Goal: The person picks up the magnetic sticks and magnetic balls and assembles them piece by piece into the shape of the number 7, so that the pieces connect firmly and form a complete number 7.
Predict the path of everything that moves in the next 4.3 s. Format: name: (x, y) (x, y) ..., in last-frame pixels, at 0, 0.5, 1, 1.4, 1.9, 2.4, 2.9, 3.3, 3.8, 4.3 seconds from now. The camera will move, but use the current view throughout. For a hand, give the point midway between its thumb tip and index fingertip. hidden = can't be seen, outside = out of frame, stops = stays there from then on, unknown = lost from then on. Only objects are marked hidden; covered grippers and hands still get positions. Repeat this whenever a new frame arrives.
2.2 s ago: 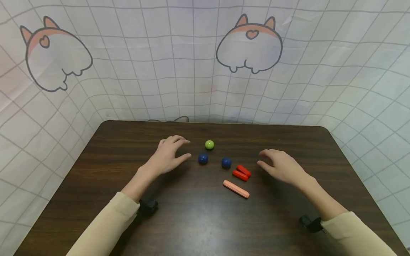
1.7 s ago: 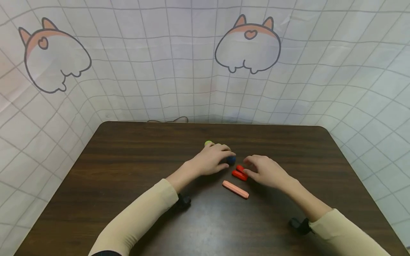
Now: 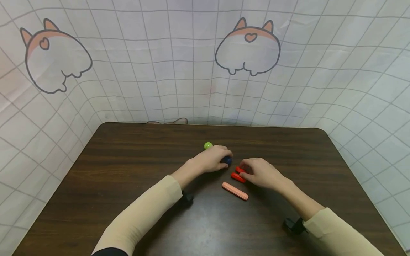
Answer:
dark blue magnetic ball: (227, 161) (222, 163) (212, 167) (204, 168) (200, 170) (202, 171) (204, 171) stops
short red magnetic stick: (241, 170) (241, 170) (244, 170) (244, 166) (237, 164) (228, 167) (222, 168) (221, 169) stops
left hand: (229, 160) (224, 163) (214, 166) (206, 167) (203, 168) (204, 169) (206, 169) (208, 169) stops
right hand: (238, 170) (239, 169) (243, 169) (243, 166) (237, 164) (228, 167) (222, 168) (221, 168) stops

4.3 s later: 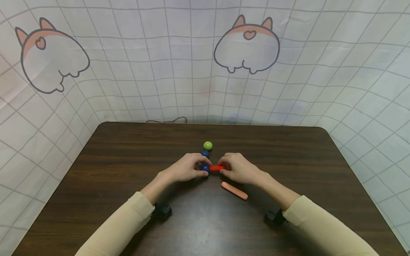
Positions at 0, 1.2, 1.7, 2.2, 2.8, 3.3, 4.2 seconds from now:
dark blue magnetic ball: (205, 169) (196, 169) (191, 170) (190, 170) (190, 171) (190, 169) (191, 163)
dark blue magnetic ball: (204, 154) (204, 154) (204, 154) (202, 156) (203, 158) (209, 159) (217, 160)
short red magnetic stick: (217, 168) (209, 169) (203, 170) (202, 171) (202, 172) (202, 170) (203, 164)
left hand: (209, 168) (200, 169) (196, 169) (195, 170) (195, 170) (194, 169) (196, 163)
right hand: (218, 167) (211, 156) (207, 155) (203, 155) (201, 157) (207, 157) (214, 159)

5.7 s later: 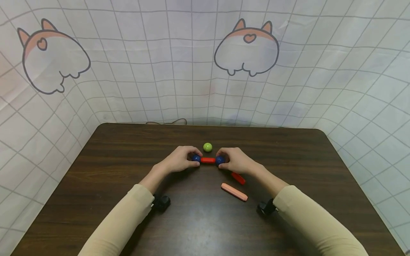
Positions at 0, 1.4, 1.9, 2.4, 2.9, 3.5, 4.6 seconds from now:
right hand: (216, 161) (216, 159) (219, 157) (225, 155) (231, 163) (232, 171) (234, 176)

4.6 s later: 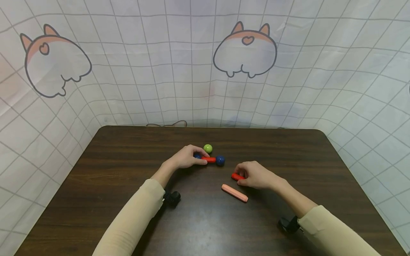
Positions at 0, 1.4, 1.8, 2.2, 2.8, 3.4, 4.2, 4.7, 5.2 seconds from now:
short red magnetic stick: (238, 178) (228, 175) (223, 175) (221, 175) (213, 178) (207, 182) (203, 187) stops
right hand: (235, 177) (224, 173) (220, 174) (216, 175) (210, 178) (205, 181) (201, 186) stops

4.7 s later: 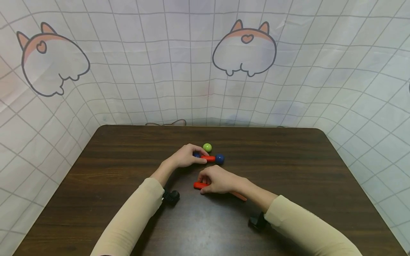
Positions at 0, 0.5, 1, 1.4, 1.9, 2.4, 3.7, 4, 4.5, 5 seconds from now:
long peach magnetic stick: (238, 196) (238, 196) (238, 196) (238, 196) (238, 196) (234, 191) (234, 190) (234, 188) (234, 185) (231, 182)
right hand: (199, 185) (201, 184) (208, 180) (215, 177) (223, 179) (225, 184) (227, 186) (227, 183) (227, 177) (224, 174)

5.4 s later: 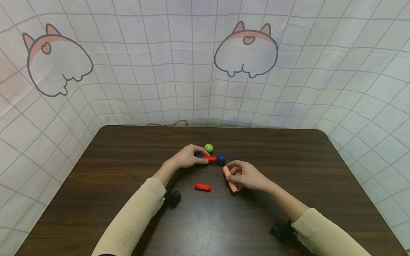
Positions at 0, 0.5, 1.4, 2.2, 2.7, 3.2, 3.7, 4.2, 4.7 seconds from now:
long peach magnetic stick: (230, 179) (228, 178) (225, 175) (222, 173) (218, 172) stops
right hand: (225, 171) (225, 170) (223, 168) (221, 166) (217, 167) stops

